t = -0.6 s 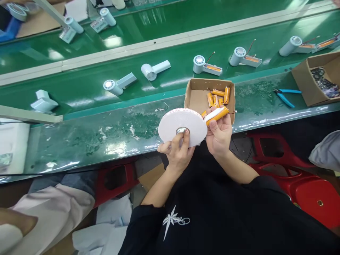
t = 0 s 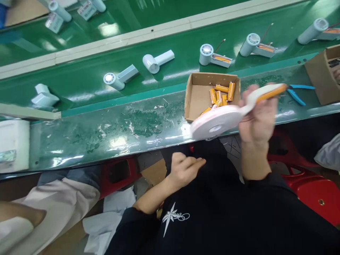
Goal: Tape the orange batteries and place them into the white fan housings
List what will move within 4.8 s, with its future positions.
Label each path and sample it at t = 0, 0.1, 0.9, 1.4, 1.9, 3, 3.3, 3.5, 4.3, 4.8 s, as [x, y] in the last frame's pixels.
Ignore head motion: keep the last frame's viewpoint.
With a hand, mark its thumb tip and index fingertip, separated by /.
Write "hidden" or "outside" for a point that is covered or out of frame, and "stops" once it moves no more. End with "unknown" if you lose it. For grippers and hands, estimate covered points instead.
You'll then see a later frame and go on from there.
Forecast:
white tape roll: [217, 123] [218, 112] [201, 119] [193, 127] [152, 131] [166, 132] stops
orange battery: [270, 93] hidden [276, 117] [235, 121] hidden outside [186, 29] [193, 37] [199, 50] [204, 55]
white fan housing: [157, 62] [157, 62] [157, 62] [157, 62] [157, 62] [187, 57] [191, 58] [194, 57] [199, 57] [203, 58]
left hand: [195, 154]/[201, 151] [191, 152]/[192, 146] [211, 138]/[205, 122] [198, 142]/[197, 130] [160, 143]/[156, 131] [189, 70]/[192, 69] [194, 66]/[195, 67] [197, 69]/[198, 67] [201, 56]/[202, 57] [203, 54]/[206, 54]
right hand: [245, 106]/[250, 87] [255, 100]/[262, 78] [249, 119]/[270, 98] [222, 130]/[232, 106] [266, 94]/[300, 66] [205, 44]/[206, 28] [204, 57]/[199, 47] [207, 61]/[202, 52] [208, 69]/[205, 62] [212, 62]/[211, 62]

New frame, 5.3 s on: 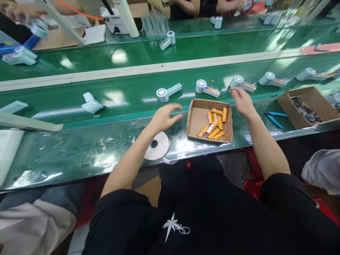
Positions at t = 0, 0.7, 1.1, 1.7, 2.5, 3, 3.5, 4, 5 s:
white tape roll: [156, 145] [165, 141] [165, 135] [171, 136] [174, 150] [174, 148] [160, 154] [165, 146] [165, 146]
orange battery: hidden hidden hidden hidden [193, 145] [193, 147] [217, 131] [245, 128] [214, 81]
white fan housing: [167, 93] [167, 93] [167, 93] [167, 93] [167, 93] [167, 93] [167, 93] [167, 93] [200, 93]
left hand: [181, 117]/[184, 109] [169, 154]/[165, 145] [174, 146]/[168, 136] [173, 147]/[173, 139] [173, 162]/[177, 153] [177, 161]/[177, 152] [171, 167]/[166, 156] [170, 129]/[170, 123] [199, 92]/[199, 94]
right hand: [230, 93]/[227, 92] [175, 167]/[178, 168] [198, 144]/[198, 144] [205, 117]/[206, 113] [191, 154]/[191, 142] [191, 150]/[189, 142] [219, 124]/[219, 114] [245, 135]/[240, 126] [207, 88]/[208, 84]

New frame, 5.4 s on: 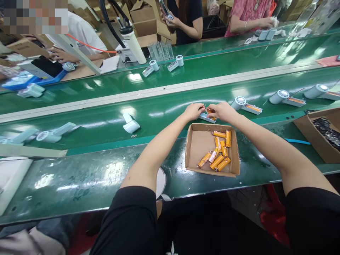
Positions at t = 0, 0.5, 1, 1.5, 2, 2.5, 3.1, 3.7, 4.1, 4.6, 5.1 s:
white tape roll: [160, 182] [160, 182] [160, 182] [145, 184] [144, 189] [155, 190] [160, 190] [170, 191] [169, 195] [178, 209] [151, 184]
orange battery: [210, 112] [209, 116] [255, 109] stops
orange battery: hidden hidden hidden hidden hidden [205, 157] [200, 146] [200, 188] [200, 193] [217, 174] [187, 203]
white fan housing: [203, 115] [207, 116] [245, 108] stops
left hand: [203, 110]/[204, 113] [205, 108]/[206, 111] [172, 170]/[174, 157] [154, 196]/[151, 184] [158, 195]/[150, 183] [166, 198]/[160, 187] [171, 198]/[165, 187] [167, 198]/[177, 189] [166, 198]/[179, 191] [189, 214]/[186, 202] [186, 215]/[185, 197]
right hand: [207, 116]/[207, 112] [206, 121]/[205, 117] [250, 133]/[247, 133] [194, 193]/[193, 185] [194, 250]/[199, 244] [206, 161]/[198, 158] [201, 147]/[201, 138] [201, 193]/[195, 175] [200, 192]/[188, 178] [220, 173]/[226, 152] [188, 213]/[180, 194]

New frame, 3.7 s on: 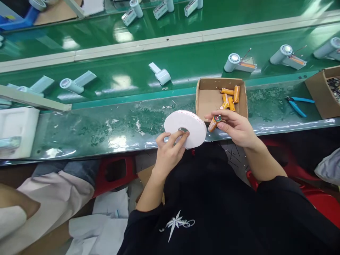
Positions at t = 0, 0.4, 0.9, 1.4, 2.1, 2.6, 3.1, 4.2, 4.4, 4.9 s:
white tape roll: [185, 129] [185, 129] [193, 141] [166, 126] stops
orange battery: [214, 123] [211, 130] [226, 119] [196, 144] [202, 150] [223, 140] [225, 45] [210, 70] [211, 70] [216, 70]
white fan housing: [160, 74] [160, 74] [160, 74] [160, 74] [160, 74] [191, 65] hidden [207, 67] [211, 68] [213, 66]
left hand: [179, 142]/[188, 133] [178, 141]/[191, 132] [198, 153]/[197, 143] [197, 150]/[195, 140] [200, 119]/[199, 109] [195, 70]/[190, 71] unknown
right hand: [216, 125]/[209, 115] [211, 130]/[201, 118] [232, 114]/[238, 99] [197, 153]/[192, 136] [200, 151]/[196, 146] [220, 142]/[216, 134] [222, 52]/[224, 39] [210, 76]/[208, 72] [210, 74]/[209, 73] [213, 71]/[214, 71]

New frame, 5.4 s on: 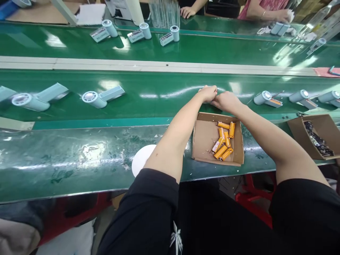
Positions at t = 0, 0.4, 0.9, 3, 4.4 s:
white tape roll: [143, 161] [143, 161] [143, 161] hidden [175, 167]
orange battery: [217, 102] [221, 103] [224, 105] [260, 102] [260, 102]
white fan housing: [214, 102] [218, 102] [222, 104] [252, 99] [252, 99]
left hand: [216, 93]/[216, 95] [219, 93]/[219, 94] [223, 96]/[223, 93] unknown
right hand: [212, 102]/[214, 101] [223, 103]/[221, 103] [225, 105]/[227, 107] [187, 221]/[187, 209] [207, 175]/[203, 176]

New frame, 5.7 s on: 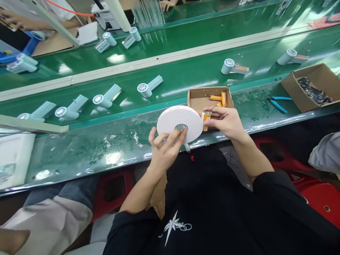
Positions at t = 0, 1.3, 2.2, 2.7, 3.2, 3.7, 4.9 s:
white tape roll: [180, 125] [164, 136] [164, 136] [154, 134] [140, 134] [165, 138] [184, 137]
orange battery: [207, 120] [228, 76] [175, 83] [182, 83] stops
orange battery: hidden hidden hidden hidden hidden [216, 119] [205, 128]
white fan housing: [149, 87] [166, 86] [169, 84] [174, 83] stops
left hand: [179, 140]/[184, 132] [167, 86]/[169, 86] [170, 75]/[171, 74] [164, 150]/[159, 139] [160, 148]/[143, 137] [176, 152]/[167, 142] [178, 148]/[188, 142]
right hand: [203, 122]/[201, 110] [215, 79]/[227, 68] [175, 90]/[173, 86] [225, 126]/[221, 122] [207, 146]/[204, 143] [213, 124]/[217, 121] [202, 133]/[200, 125]

